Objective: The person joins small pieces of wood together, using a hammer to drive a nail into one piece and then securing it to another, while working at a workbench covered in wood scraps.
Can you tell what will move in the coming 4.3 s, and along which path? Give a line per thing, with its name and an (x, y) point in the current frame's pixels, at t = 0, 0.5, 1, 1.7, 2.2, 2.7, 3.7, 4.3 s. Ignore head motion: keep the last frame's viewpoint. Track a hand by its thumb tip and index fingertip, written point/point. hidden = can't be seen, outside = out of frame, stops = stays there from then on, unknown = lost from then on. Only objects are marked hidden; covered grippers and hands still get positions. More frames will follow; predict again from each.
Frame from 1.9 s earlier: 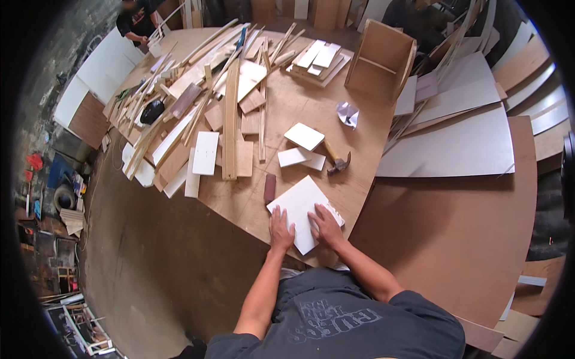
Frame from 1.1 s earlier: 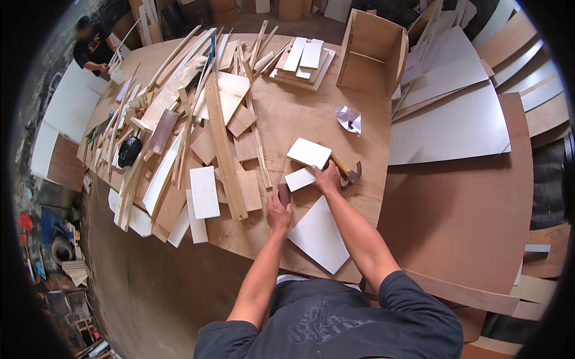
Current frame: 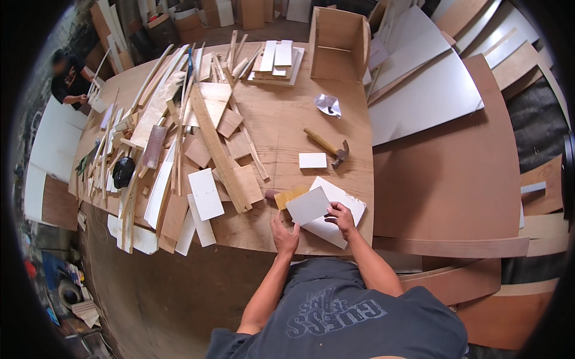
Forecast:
medium white board: (308, 206) (328, 222) (331, 195) (304, 172) stops
paper wrapper of nails: (328, 106) (328, 106) (328, 106) (328, 106) (328, 106) (328, 106) (320, 121) (318, 125)
left hand: (296, 223)/(279, 211) (315, 238)/(309, 230) (331, 242)/(321, 238) (326, 215)/(311, 212) (330, 201)/(316, 201) (334, 171)/(326, 169) (315, 139)/(309, 139) (327, 137)/(314, 139)
right hand: (327, 207)/(325, 206) (338, 218)/(333, 211) (333, 198)/(332, 186) (310, 173)/(309, 158) (336, 170)/(328, 161) (347, 134)/(341, 126) (323, 120)/(317, 118) (321, 126)/(319, 123)

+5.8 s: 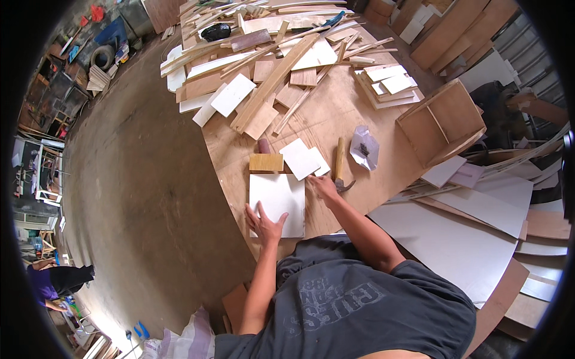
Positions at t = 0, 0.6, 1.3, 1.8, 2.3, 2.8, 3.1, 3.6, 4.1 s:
medium white board: (299, 159) (313, 132) (315, 131) (315, 131) (315, 131) (310, 130) (304, 161) (308, 168) (308, 168)
small white block: (319, 162) (319, 162) (312, 168) (315, 174) stops
left hand: (287, 215)/(260, 201) (301, 212)/(286, 196) (296, 217)/(281, 196) (298, 211)/(284, 199) (293, 192)/(287, 183) (298, 178)/(291, 171) (291, 188)/(285, 181) (263, 203)/(261, 194) (250, 199)/(248, 190)
right hand: (307, 176)/(311, 184) (318, 142)/(317, 152) (309, 184)/(320, 170) (317, 188)/(317, 190) (330, 174)/(329, 180) (309, 151)/(322, 132) (309, 181)/(320, 156) (292, 195)/(305, 180) (274, 204)/(277, 203)

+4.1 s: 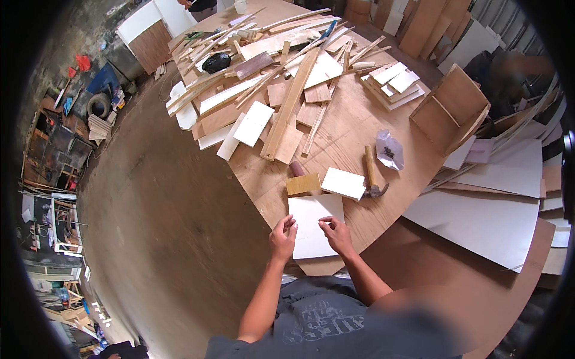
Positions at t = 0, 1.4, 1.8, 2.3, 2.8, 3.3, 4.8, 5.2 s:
long thin wooden strip: hidden (269, 94) (261, 112) (265, 150) (271, 194) (289, 251) (369, 204) (387, 191)
left hand: (295, 224)/(291, 215) (245, 129)/(251, 123) (245, 143)/(252, 144) (261, 172)/(266, 170) (268, 223)/(269, 216) (289, 241)/(294, 235) (347, 200)/(345, 197) (344, 173)/(341, 174)
right hand: (319, 223)/(321, 222) (253, 118)/(258, 124) (236, 156)/(243, 161) (236, 223)/(250, 220) (263, 231)/(269, 236) (291, 296)/(296, 297) (400, 257)/(405, 251) (415, 229)/(415, 221)

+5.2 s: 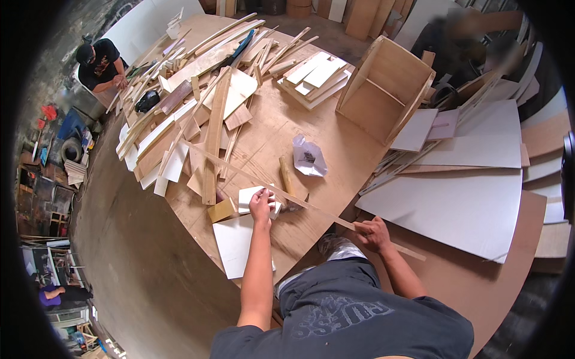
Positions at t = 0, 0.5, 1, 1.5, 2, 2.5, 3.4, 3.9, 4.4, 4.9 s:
small white block: (275, 209) (275, 209) (275, 209) (280, 210) (289, 203) (306, 160) (316, 97) (306, 157) (284, 156) (274, 154)
long thin wooden strip: (304, 204) (303, 189) (272, 167) (258, 175) stops
long white board: (324, 72) (324, 72) (324, 72) (324, 72) (324, 72) (324, 72) (324, 74) (286, 134) (263, 215) (252, 230)
left hand: (264, 189)/(265, 189) (273, 200)/(269, 197) (267, 211)/(257, 211) (283, 214)/(277, 215) (294, 213)/(284, 211) (305, 177)/(297, 170) (309, 92)/(303, 87) (288, 165)/(284, 164) (277, 232)/(273, 228) (267, 243)/(263, 240)
right hand: (355, 235)/(354, 227) (361, 192)/(358, 187) (323, 160)/(321, 152) (308, 185)/(307, 180) (307, 190)/(298, 185) (308, 163)/(306, 158) (315, 93)/(324, 97) (308, 163)/(302, 161) (286, 156)/(286, 150) (269, 200)/(260, 187)

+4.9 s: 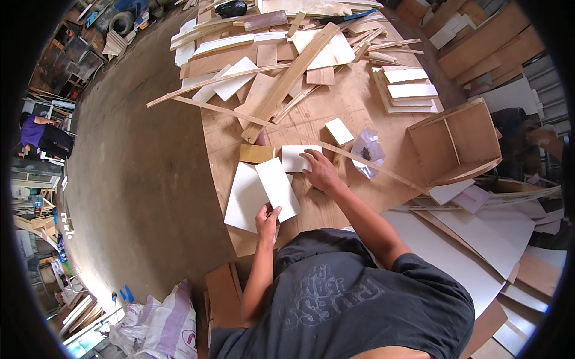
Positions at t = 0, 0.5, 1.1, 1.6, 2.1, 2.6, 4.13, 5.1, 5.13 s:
medium white board: (300, 159) (295, 162) (295, 203) (299, 211) (280, 206) (299, 215) hidden hidden hidden
long white board: (278, 189) (265, 196) (267, 185) (284, 195) (262, 185) (302, 191) (336, 183) (339, 172) (339, 172)
left hand: (280, 208)/(276, 202) (266, 212)/(262, 202) (282, 210)/(263, 192) (294, 223)/(272, 200) (280, 211)/(261, 189) (295, 218)/(295, 190) (319, 206)/(301, 176) (308, 187)/(294, 178) (308, 187)/(293, 178)
right hand: (306, 169)/(305, 152) (297, 179)/(300, 153) (300, 218)/(290, 195) (308, 226)/(296, 207) (293, 211)/(282, 200) (317, 188)/(325, 174) (347, 176)/(357, 167) (347, 168)/(348, 158) (347, 168)/(347, 159)

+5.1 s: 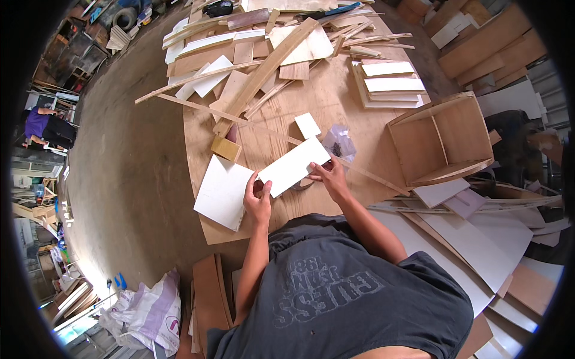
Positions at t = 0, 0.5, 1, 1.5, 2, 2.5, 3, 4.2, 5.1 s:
small nail: hidden hidden hidden hidden (323, 190) (279, 184) (276, 194) (266, 168) (261, 170)
left hand: (270, 181)/(258, 172) (282, 197)/(263, 173) (283, 196)/(271, 174) (280, 197)/(267, 177) (282, 198)/(268, 178) (282, 197)/(270, 177) (283, 198)/(271, 178) (287, 194)/(271, 176) (285, 200)/(255, 174)
right hand: (312, 164)/(315, 154) (310, 164)/(314, 155) (330, 166)/(327, 161) (313, 178)/(311, 178) (324, 197)/(327, 197) (280, 186)/(276, 181) (281, 195)/(278, 190) (268, 166)/(268, 162) (262, 170)/(264, 162)

